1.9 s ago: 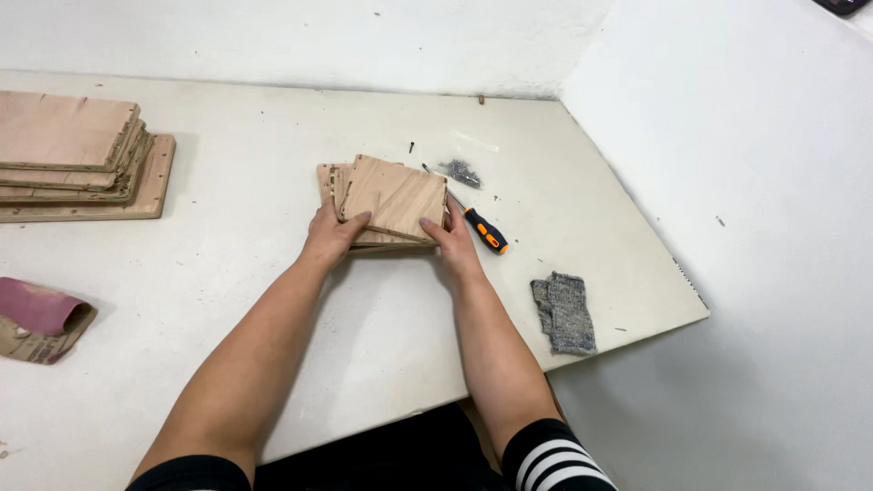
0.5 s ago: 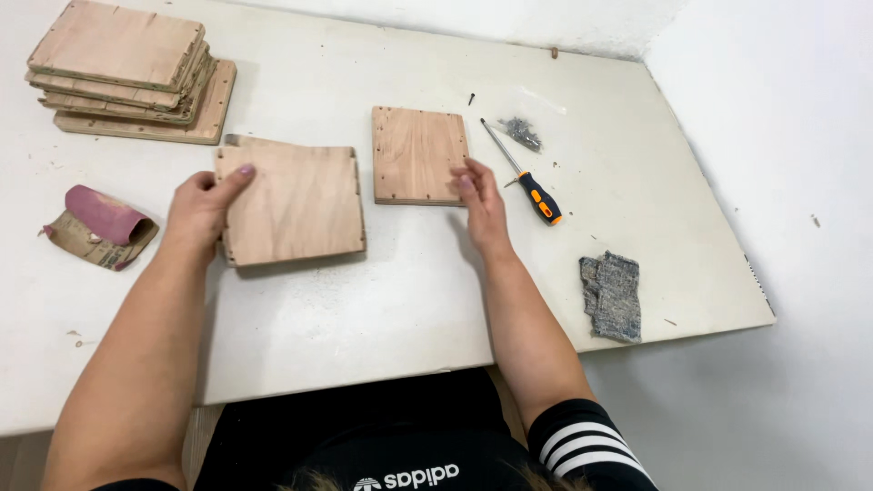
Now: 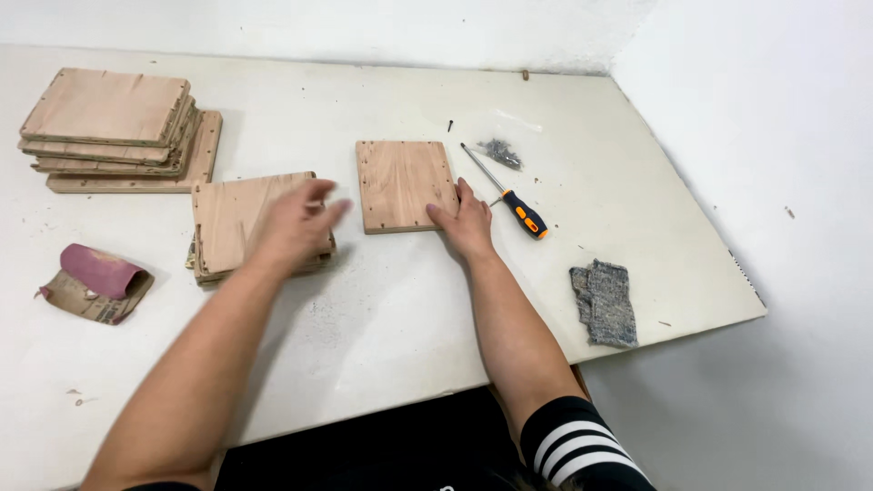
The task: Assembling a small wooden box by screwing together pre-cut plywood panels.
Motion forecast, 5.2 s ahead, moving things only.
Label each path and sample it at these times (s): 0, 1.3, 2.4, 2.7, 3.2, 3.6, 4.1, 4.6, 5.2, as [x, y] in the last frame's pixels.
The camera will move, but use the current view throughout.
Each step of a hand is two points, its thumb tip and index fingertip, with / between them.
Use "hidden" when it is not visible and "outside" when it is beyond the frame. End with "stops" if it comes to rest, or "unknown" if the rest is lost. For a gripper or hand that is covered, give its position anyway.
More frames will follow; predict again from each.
thick plywood panel with drilled holes: [405, 185] [414, 238] [408, 324] [408, 324] [408, 324] [427, 307] [437, 315] [440, 302] [427, 276]
thin plywood side panel: [259, 222] [270, 243] [340, 249] [366, 217] [401, 276] [366, 308] [365, 312] [356, 300] [348, 316]
left hand: [350, 203]/[334, 188] [340, 289]/[317, 240] [237, 259]/[272, 224] [284, 259]/[308, 241] [387, 308]/[368, 265] [354, 322]/[341, 296] [351, 328]/[332, 296] [330, 324]/[319, 295] [308, 327]/[301, 282]
right hand: [426, 204]/[461, 180] [411, 205]/[427, 180] [405, 272]/[400, 259] [425, 236]/[425, 221] [427, 301]/[437, 280] [455, 297]/[479, 267] [467, 304]/[477, 292] [476, 320]/[499, 268] [432, 334]/[468, 285]

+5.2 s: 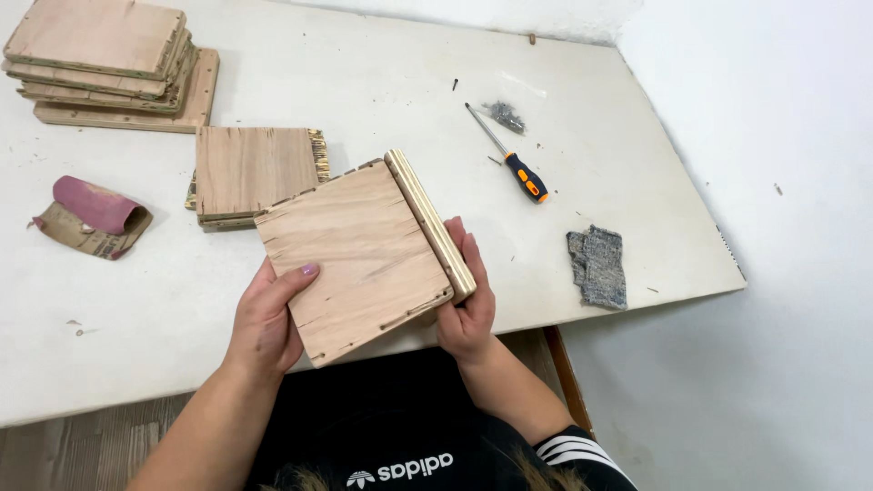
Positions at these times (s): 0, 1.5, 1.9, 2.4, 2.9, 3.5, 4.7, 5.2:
thick plywood panel with drilled holes: [431, 226] [368, 227] [370, 235] [375, 237] [378, 237] [381, 235] [392, 235] [376, 240]
thin plywood side panel: [353, 261] [279, 244] [277, 248] [284, 249] [289, 248] [294, 245] [309, 244] [284, 250]
small dark screw: [494, 160] [494, 160] [480, 160] [463, 162] [363, 156] [361, 154] hidden [357, 158]
left hand: [313, 269]/[305, 227] [236, 243]/[232, 205] [232, 249]/[242, 213] [243, 245]/[240, 208] [240, 244]/[237, 209] [246, 242]/[245, 207] [264, 246]/[266, 214] [240, 251]/[251, 219]
right hand: [436, 282]/[475, 234] [388, 321]/[389, 226] [475, 167]/[480, 153] [465, 167]/[469, 165] [373, 158]/[369, 156] [360, 151]/[359, 143] [376, 151]/[340, 153] [470, 152]/[472, 147]

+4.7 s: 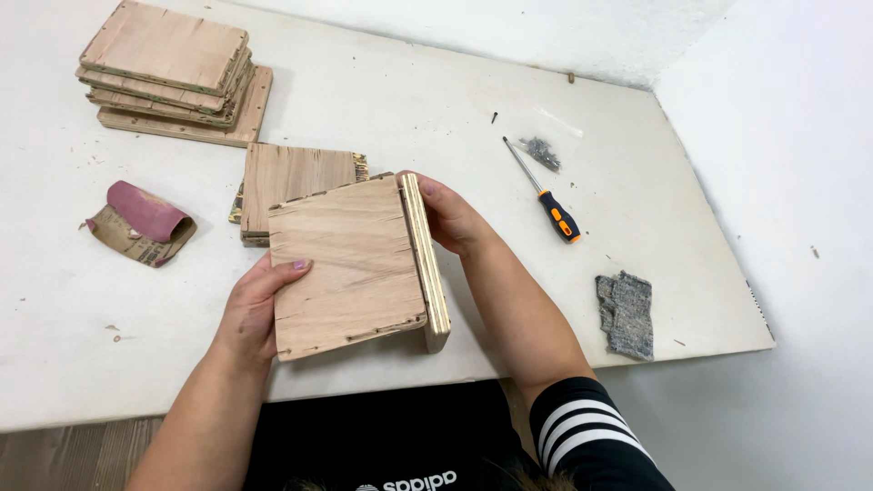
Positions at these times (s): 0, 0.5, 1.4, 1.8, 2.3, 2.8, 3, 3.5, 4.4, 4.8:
thick plywood panel with drilled holes: [426, 262] [412, 265] [411, 277] [405, 264] [411, 259] [415, 258] [418, 260] [420, 258] [426, 259] [427, 256]
thin plywood side panel: [346, 266] [324, 270] [324, 284] [318, 278] [325, 272] [332, 269] [336, 270] [337, 268] stops
small dark screw: [494, 117] [494, 117] [479, 125] [457, 219] [437, 302] [442, 302] [442, 303] [444, 302] [448, 302] [452, 299]
left hand: [305, 265]/[307, 232] [284, 270]/[294, 236] [283, 269]/[294, 246] [275, 273]/[286, 242] [287, 269]/[285, 230] [295, 267]/[294, 229] [296, 268]/[294, 232] [298, 264]/[293, 228] [306, 262]/[300, 224] [307, 265]/[297, 225]
right hand: [423, 182]/[385, 178] [508, 186]/[509, 180] [500, 128]/[491, 128] [459, 215]/[459, 215] [449, 296]/[448, 299] [441, 306]/[444, 300] [446, 312]/[446, 299] [449, 307]/[447, 295] [450, 312]/[454, 284] [460, 312]/[457, 282]

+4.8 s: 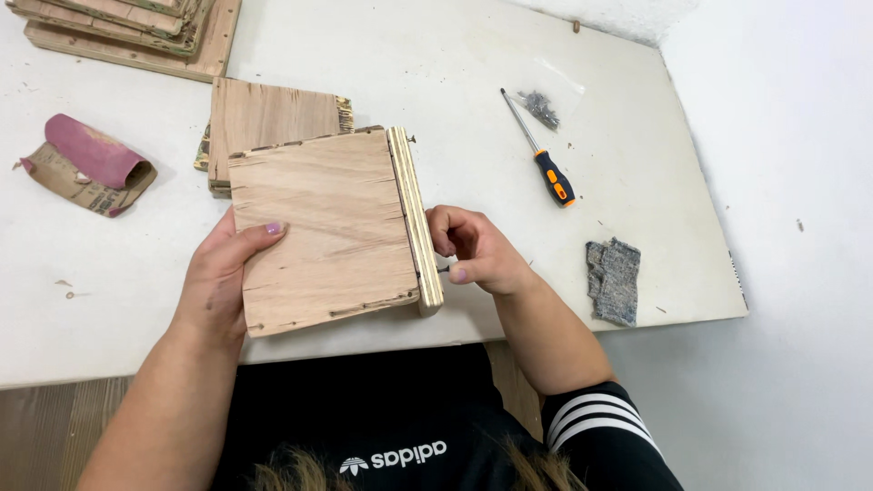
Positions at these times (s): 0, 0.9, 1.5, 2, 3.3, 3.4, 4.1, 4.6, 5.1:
thick plywood panel with drilled holes: [416, 221] [407, 225] [405, 223] [403, 224] [402, 226] [404, 226] [406, 226] [406, 227] [408, 244]
thin plywood side panel: [323, 230] [315, 236] [308, 241] [306, 238] [304, 239] [308, 241] [308, 239] [309, 241] [306, 258]
black and orange screwdriver: [540, 153] [570, 212] [595, 259] [601, 263] [591, 243] [590, 245] [592, 246] [595, 249] [584, 274]
small dark screw: [411, 138] [401, 141] [396, 141] [395, 140] [392, 142] [395, 144] [396, 143] [395, 144] [401, 162]
small dark screw: [442, 269] [433, 272] [432, 272] [431, 273] [426, 273] [430, 275] [431, 273] [432, 275] [427, 298]
left hand: [283, 227]/[272, 181] [269, 232]/[265, 189] [263, 239]/[271, 193] [263, 237]/[267, 192] [260, 235]/[266, 193] [262, 239]/[268, 196] [263, 236]/[269, 193] [264, 241]/[270, 200] [260, 246]/[264, 208]
right hand: [450, 284]/[447, 250] [574, 229]/[586, 204] [610, 264]/[620, 247] [625, 254]/[660, 259] [680, 242]/[677, 206] [680, 210]/[660, 220] [678, 220]/[661, 232] [660, 257]/[676, 227] [631, 285]/[641, 245]

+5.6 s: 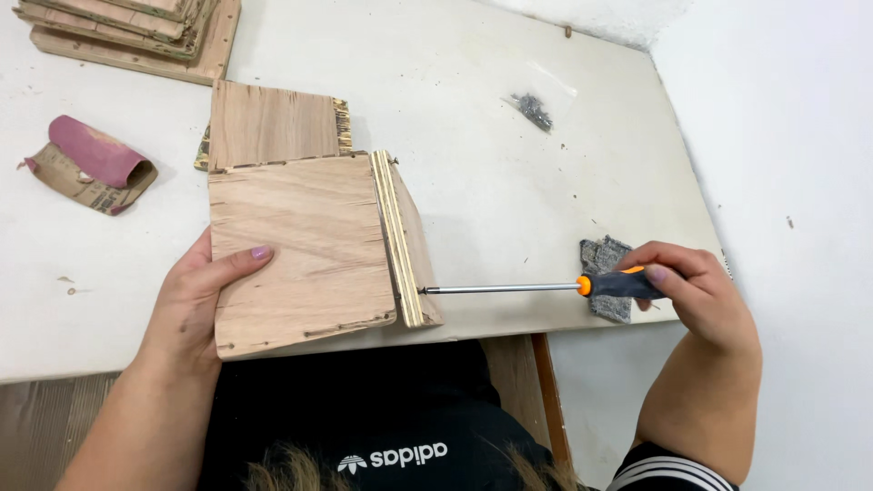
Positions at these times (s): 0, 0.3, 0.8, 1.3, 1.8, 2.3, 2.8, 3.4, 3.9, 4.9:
thick plywood panel with drilled holes: [405, 241] [414, 239] [424, 234] [429, 232] [426, 234] [430, 235] [429, 234] [424, 237] [440, 236] [461, 238]
thin plywood side panel: [301, 255] [315, 251] [328, 245] [334, 243] [331, 244] [332, 241] [326, 241] [319, 242] [341, 235] [369, 225]
black and orange screwdriver: [580, 285] [593, 275] [599, 265] [605, 269] [596, 272] [600, 270] [601, 269] [589, 269] [604, 270] [615, 287]
small dark screw: [394, 161] [407, 159] [421, 154] [427, 151] [427, 154] [432, 155] [434, 155] [433, 157] [452, 156] [474, 157]
small dark screw: [421, 291] [436, 285] [448, 278] [453, 275] [446, 278] [452, 279] [448, 278] [441, 279] [462, 278] [478, 278]
left hand: [266, 255]/[265, 210] [276, 250]/[278, 208] [293, 246]/[293, 203] [297, 242]/[299, 202] [295, 243]/[295, 202] [295, 243]/[297, 200] [289, 242]/[288, 196] [281, 241]/[281, 200] [303, 234]/[302, 191] [328, 223]/[326, 179]
right hand: [646, 266]/[620, 279] [663, 281]/[662, 252] [679, 266]/[677, 242] [690, 263]/[671, 249] [655, 274]/[644, 256] [659, 277]/[660, 252] [661, 280]/[672, 249] [656, 275]/[654, 248] [681, 269]/[664, 251] [659, 305]/[677, 279]

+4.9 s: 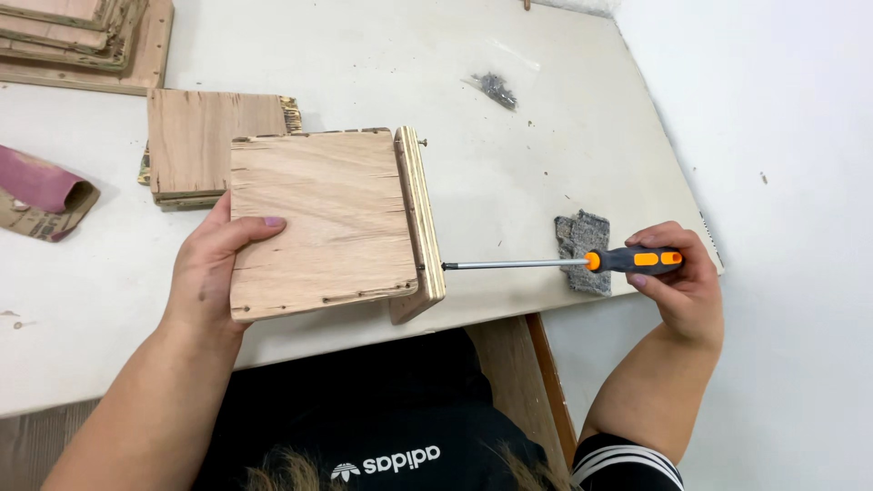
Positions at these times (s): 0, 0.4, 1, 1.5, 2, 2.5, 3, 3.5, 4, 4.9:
thick plywood panel with drilled holes: [419, 226] [386, 228] [444, 227] [378, 229] [358, 237] [382, 252] [419, 267] [421, 266] [427, 242] [407, 227]
thin plywood side panel: [322, 222] [282, 226] [354, 221] [274, 229] [259, 246] [280, 270] [302, 275] [306, 273] [335, 269] [358, 262]
black and orange screwdriver: [588, 261] [561, 265] [600, 261] [559, 258] [516, 250] [518, 270] [539, 289] [471, 303] [484, 299] [485, 291]
small dark screw: [423, 142] [390, 144] [449, 145] [375, 143] [341, 152] [334, 185] [351, 223] [357, 222] [368, 185] [358, 167]
small dark screw: [446, 266] [410, 270] [476, 262] [388, 271] [354, 282] [364, 298] [376, 319] [380, 318] [414, 273] [441, 257]
left hand: [275, 224]/[274, 180] [232, 229]/[238, 185] [314, 247]/[296, 182] [223, 255]/[229, 203] [217, 261]/[229, 229] [252, 261]/[218, 241] [321, 281]/[291, 229] [347, 230]/[334, 211] [336, 170]/[335, 201] [315, 164]/[337, 197]
right hand: [632, 273]/[647, 246] [616, 276]/[619, 246] [679, 264]/[643, 244] [631, 264]/[588, 247] [585, 242]/[543, 233] [582, 261]/[549, 258] [591, 299]/[572, 291] [403, 329]/[404, 285] [430, 297]/[432, 282] [444, 282]/[454, 264]

